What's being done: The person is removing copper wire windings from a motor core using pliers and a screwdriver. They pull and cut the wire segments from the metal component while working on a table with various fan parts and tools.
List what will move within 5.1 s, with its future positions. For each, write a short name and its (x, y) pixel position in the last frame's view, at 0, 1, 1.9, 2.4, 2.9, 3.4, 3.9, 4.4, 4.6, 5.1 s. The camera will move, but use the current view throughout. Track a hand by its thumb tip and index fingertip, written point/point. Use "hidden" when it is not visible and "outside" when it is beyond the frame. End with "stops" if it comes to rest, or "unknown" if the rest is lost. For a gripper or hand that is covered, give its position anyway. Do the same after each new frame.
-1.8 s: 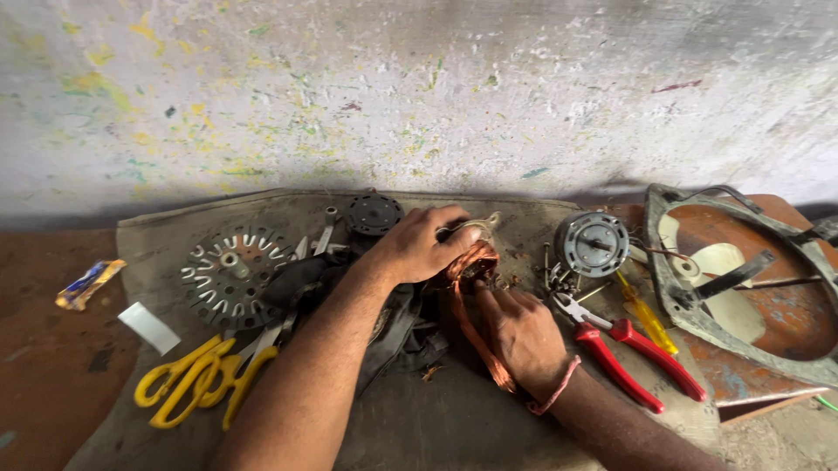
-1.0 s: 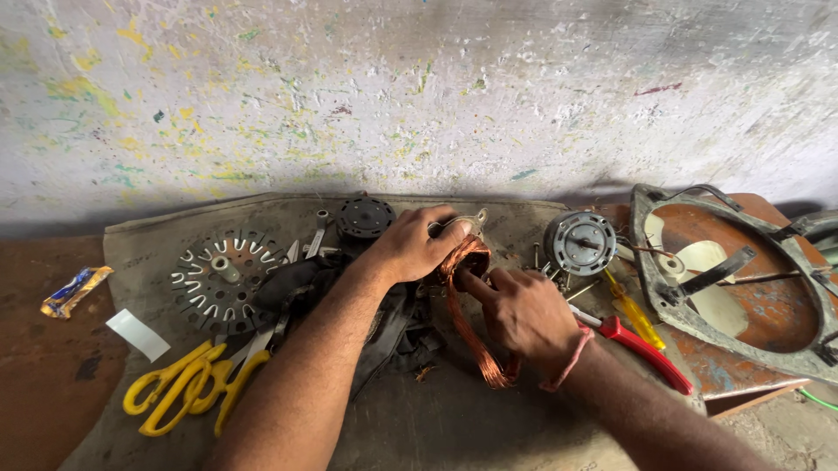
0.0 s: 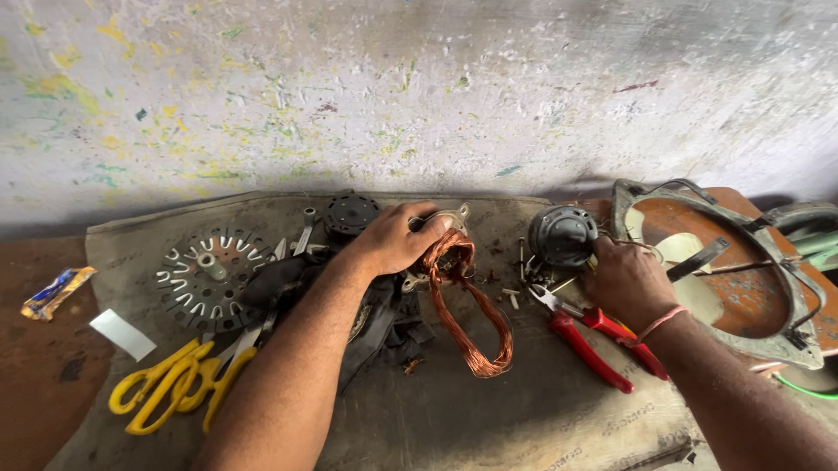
yellow-handled screwdriver: hidden (617, 317) (574, 312) (575, 312) (568, 318) stops
left hand: (447, 223)/(433, 210) (448, 222)/(432, 211) (451, 224)/(434, 213) (450, 224)/(433, 211) (448, 226)/(440, 219) (452, 224)/(435, 220) (451, 221)/(429, 220) (453, 222)/(430, 230) (453, 223)/(432, 228) (454, 224)/(429, 222)
right hand: (590, 272)/(601, 261) (515, 287)/(492, 264) (487, 291)/(463, 274) (490, 290)/(469, 272) (483, 301)/(470, 274) (487, 303)/(475, 274) (486, 300)/(477, 277) (485, 300)/(477, 277) (487, 300)/(478, 279) (485, 301)/(469, 274)

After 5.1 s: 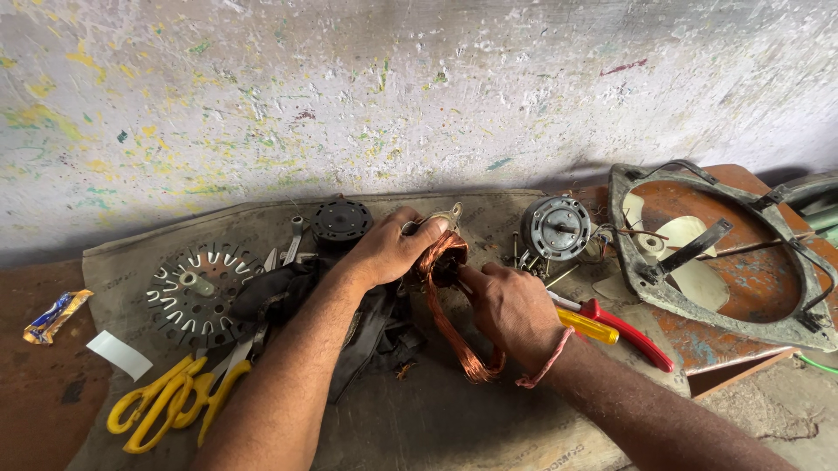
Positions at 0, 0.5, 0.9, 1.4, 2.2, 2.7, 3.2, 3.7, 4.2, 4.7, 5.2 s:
motor core with copper windings: (440, 254) (439, 254) (439, 251) (433, 250) (418, 244) (419, 244) (422, 245) (434, 250) stops
yellow-handled screwdriver: (568, 318) (572, 308) (589, 316) hidden hidden hidden hidden (545, 319) stops
red-handled pliers: (601, 319) (601, 319) (601, 319) (601, 319) (601, 319) (601, 319) (601, 319) (601, 319) (601, 319) (541, 333) (597, 285)
left hand: (443, 222)/(421, 221) (440, 222)/(421, 221) (440, 221)/(417, 215) (433, 216)/(428, 224) (411, 207)/(416, 232) (413, 208)/(417, 233) (416, 209)/(419, 228) (432, 219)/(426, 229) (440, 223)/(425, 228) (435, 221)/(422, 229) (431, 220)/(421, 229)
right hand: (479, 299)/(462, 272) (478, 287)/(459, 272) (482, 287)/(467, 278) (467, 281)/(450, 265) (450, 269)/(437, 259) (447, 278)/(436, 255) (456, 268)/(446, 260) (528, 276)/(519, 259) (450, 305)/(455, 287) (550, 335)/(570, 311) (613, 292)/(611, 291)

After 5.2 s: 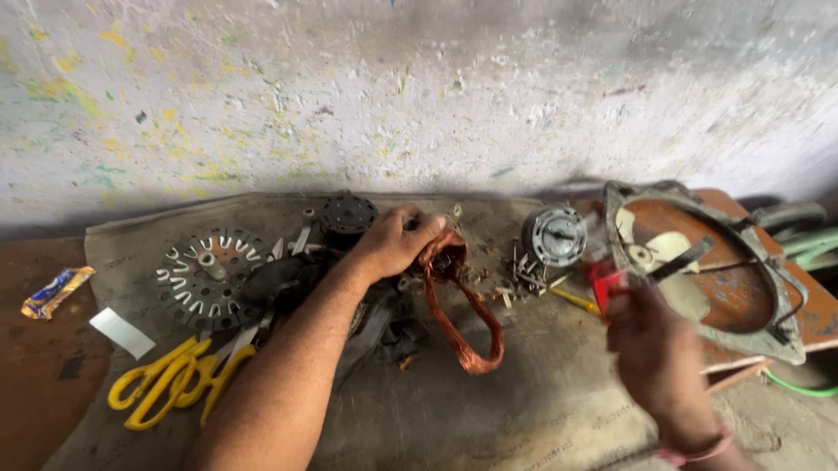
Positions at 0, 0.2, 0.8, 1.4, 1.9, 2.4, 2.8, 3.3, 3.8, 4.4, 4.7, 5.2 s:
red-handled pliers: (608, 281) (637, 282) (611, 313) (492, 269) (484, 268) (481, 266) (482, 265) (501, 271) (582, 297) (584, 310) stops
left hand: (437, 224)/(424, 232) (440, 221)/(426, 231) (441, 224)/(424, 230) (444, 219)/(417, 219) (443, 223)/(425, 232) (447, 224)/(423, 223) (449, 223)/(425, 218) (458, 235)/(430, 232) (447, 227)/(424, 216) (451, 229)/(431, 208) stops
right hand: (609, 296)/(605, 296) (681, 330)/(645, 308) (632, 314)/(599, 288) (533, 300)/(511, 272) (521, 297)/(518, 272) (519, 294)/(510, 264) (516, 283)/(515, 260) (548, 286)/(540, 263) (601, 328)/(606, 316) (515, 307)/(529, 294) (455, 284)/(465, 277) (454, 276)/(459, 266)

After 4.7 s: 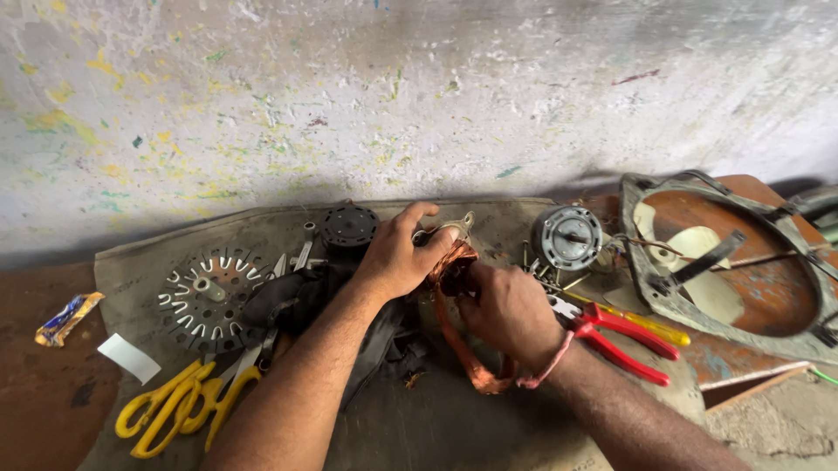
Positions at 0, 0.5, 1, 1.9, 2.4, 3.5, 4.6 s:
motor core with copper windings: (452, 260) (453, 254) (457, 254) (455, 252) (454, 252) (455, 254) (426, 248)
left hand: (454, 235)/(434, 211) (459, 231)/(439, 211) (465, 235)/(445, 209) (459, 232)/(442, 211) (458, 233)/(442, 212) (459, 236)/(444, 216) (418, 208)/(418, 252)
right hand: (465, 295)/(476, 287) (462, 287)/(468, 276) (459, 287)/(472, 273) (456, 284)/(466, 272) (456, 277)/(467, 270) (458, 283)/(463, 270) (438, 272)/(449, 238)

